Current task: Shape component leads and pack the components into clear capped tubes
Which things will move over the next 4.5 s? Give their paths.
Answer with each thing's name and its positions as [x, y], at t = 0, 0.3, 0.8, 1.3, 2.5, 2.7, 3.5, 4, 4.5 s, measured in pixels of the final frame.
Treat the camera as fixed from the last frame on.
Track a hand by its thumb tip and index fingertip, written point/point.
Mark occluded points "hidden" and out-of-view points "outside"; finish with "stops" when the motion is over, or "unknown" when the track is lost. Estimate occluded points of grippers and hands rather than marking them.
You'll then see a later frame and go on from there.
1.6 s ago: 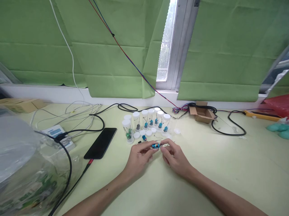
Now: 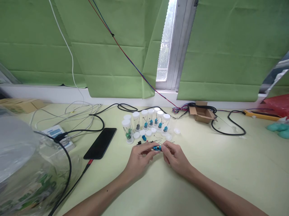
right hand: [162, 146]/[163, 155] [163, 144]/[166, 158] [162, 146]/[160, 146] [162, 146]/[163, 154] [162, 147]/[162, 152] [162, 146]/[165, 155] [161, 148]/[160, 148] [162, 146]/[165, 156] [164, 144]/[166, 158]

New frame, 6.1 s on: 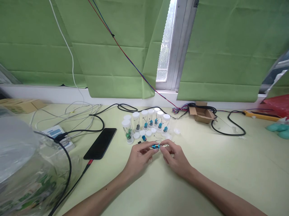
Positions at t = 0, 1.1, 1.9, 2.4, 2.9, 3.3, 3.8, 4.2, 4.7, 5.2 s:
right hand: [161, 147]/[160, 149] [161, 147]/[160, 149] [163, 143]/[166, 157] [161, 146]/[161, 152] [163, 144]/[164, 157] [161, 147]/[160, 148] [161, 147]/[161, 153] [161, 147]/[164, 155] [168, 139]/[167, 146] [175, 134]/[174, 137]

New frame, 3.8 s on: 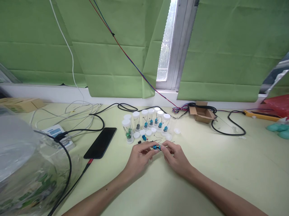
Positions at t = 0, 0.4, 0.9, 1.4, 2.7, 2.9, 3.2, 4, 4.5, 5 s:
blue capacitor with wire leads: [156, 147] [156, 147] [152, 146] [151, 150] [149, 150] [149, 150] [150, 149] [149, 142] [146, 137] [153, 140]
left hand: [158, 150]/[161, 147] [158, 150]/[162, 147] [154, 147]/[156, 145] [153, 150]/[156, 149] [152, 143]/[149, 144] [150, 142]/[150, 140] [151, 141]/[153, 142] [146, 139]/[149, 138] [140, 139]/[142, 134] [144, 141]/[147, 137]
right hand: [161, 146]/[161, 153] [161, 146]/[164, 155] [168, 139]/[167, 146] [175, 134]/[174, 137] [169, 133]/[172, 127] [170, 134]/[173, 127] [170, 134]/[174, 127] [166, 140]/[164, 133] [165, 142]/[161, 135] [165, 142]/[161, 135]

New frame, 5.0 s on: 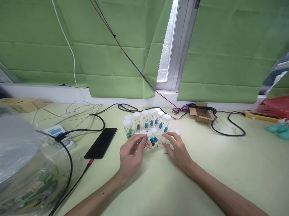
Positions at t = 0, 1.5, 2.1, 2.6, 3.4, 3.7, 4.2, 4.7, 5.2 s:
blue capacitor with wire leads: [154, 140] [159, 140] [160, 141] [160, 142] [153, 147] [152, 148] [151, 147] [150, 148] [149, 150]
clear plastic tube: [166, 140] [165, 141] [165, 141] [163, 143] [154, 147] stops
left hand: [145, 141]/[148, 137] [150, 145]/[155, 141] [152, 145]/[156, 141] [156, 150]/[153, 134] [155, 149]/[156, 143] [154, 150]/[157, 142] [151, 148]/[155, 142] [151, 148]/[155, 143] [152, 149]/[156, 144]
right hand: [165, 142]/[161, 135] [165, 143]/[161, 136] [165, 143]/[161, 136] [164, 146]/[161, 137] [164, 148]/[160, 143] [175, 138]/[169, 146] [168, 138]/[171, 149] [167, 140]/[170, 150] [164, 142]/[168, 151]

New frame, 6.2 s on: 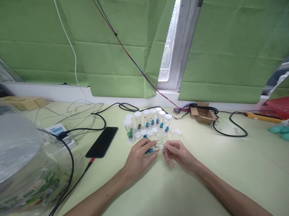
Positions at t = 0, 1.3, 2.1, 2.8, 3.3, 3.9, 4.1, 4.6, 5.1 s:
blue capacitor with wire leads: [149, 151] hidden hidden hidden [140, 147] [146, 149] [146, 150] [148, 153] [149, 155]
clear plastic tube: [154, 149] [157, 153] [142, 141] [143, 141] [145, 141] [152, 144] [153, 146] [154, 149] [155, 152]
left hand: [155, 151]/[158, 144] [156, 152]/[160, 148] [149, 136]/[146, 135] [149, 137]/[147, 136] [152, 139]/[148, 137] [155, 147]/[154, 142] [156, 149]/[156, 144] [157, 152]/[158, 146] [160, 154]/[160, 147]
right hand: [167, 145]/[165, 153] [163, 151]/[171, 157] [171, 139]/[171, 143] [168, 142]/[169, 147] [170, 139]/[172, 145] [176, 140]/[175, 145] [174, 141]/[173, 146] [171, 142]/[170, 146] [168, 145]/[165, 148]

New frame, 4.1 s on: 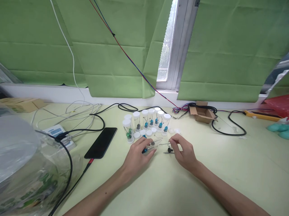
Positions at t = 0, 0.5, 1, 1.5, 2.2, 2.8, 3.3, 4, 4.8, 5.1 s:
blue capacitor with wire leads: [145, 151] [147, 153] [147, 155] [146, 152] hidden hidden hidden hidden [148, 154] [148, 156]
clear plastic tube: [151, 146] [153, 149] [154, 152] [152, 146] [138, 140] [139, 141] [141, 140] [147, 140] [155, 147] [156, 149]
white tube cap: [149, 132] [149, 132] [149, 132] [149, 132] [149, 132] hidden hidden [162, 139] [166, 139] [164, 142]
left hand: [155, 149]/[154, 144] [156, 152]/[157, 146] [159, 154]/[158, 147] [157, 148]/[155, 144] [143, 136]/[143, 139] [146, 137]/[145, 143] [148, 139]/[146, 145] [152, 140]/[150, 136] [158, 149]/[158, 141] [159, 152]/[160, 142]
right hand: [173, 141]/[171, 146] [169, 142]/[169, 146] [166, 145]/[164, 148] [168, 144]/[165, 143] [161, 148]/[156, 145] [150, 135]/[148, 138] [151, 135]/[149, 138] [164, 142]/[159, 135] [170, 141]/[164, 135] [168, 142]/[163, 138]

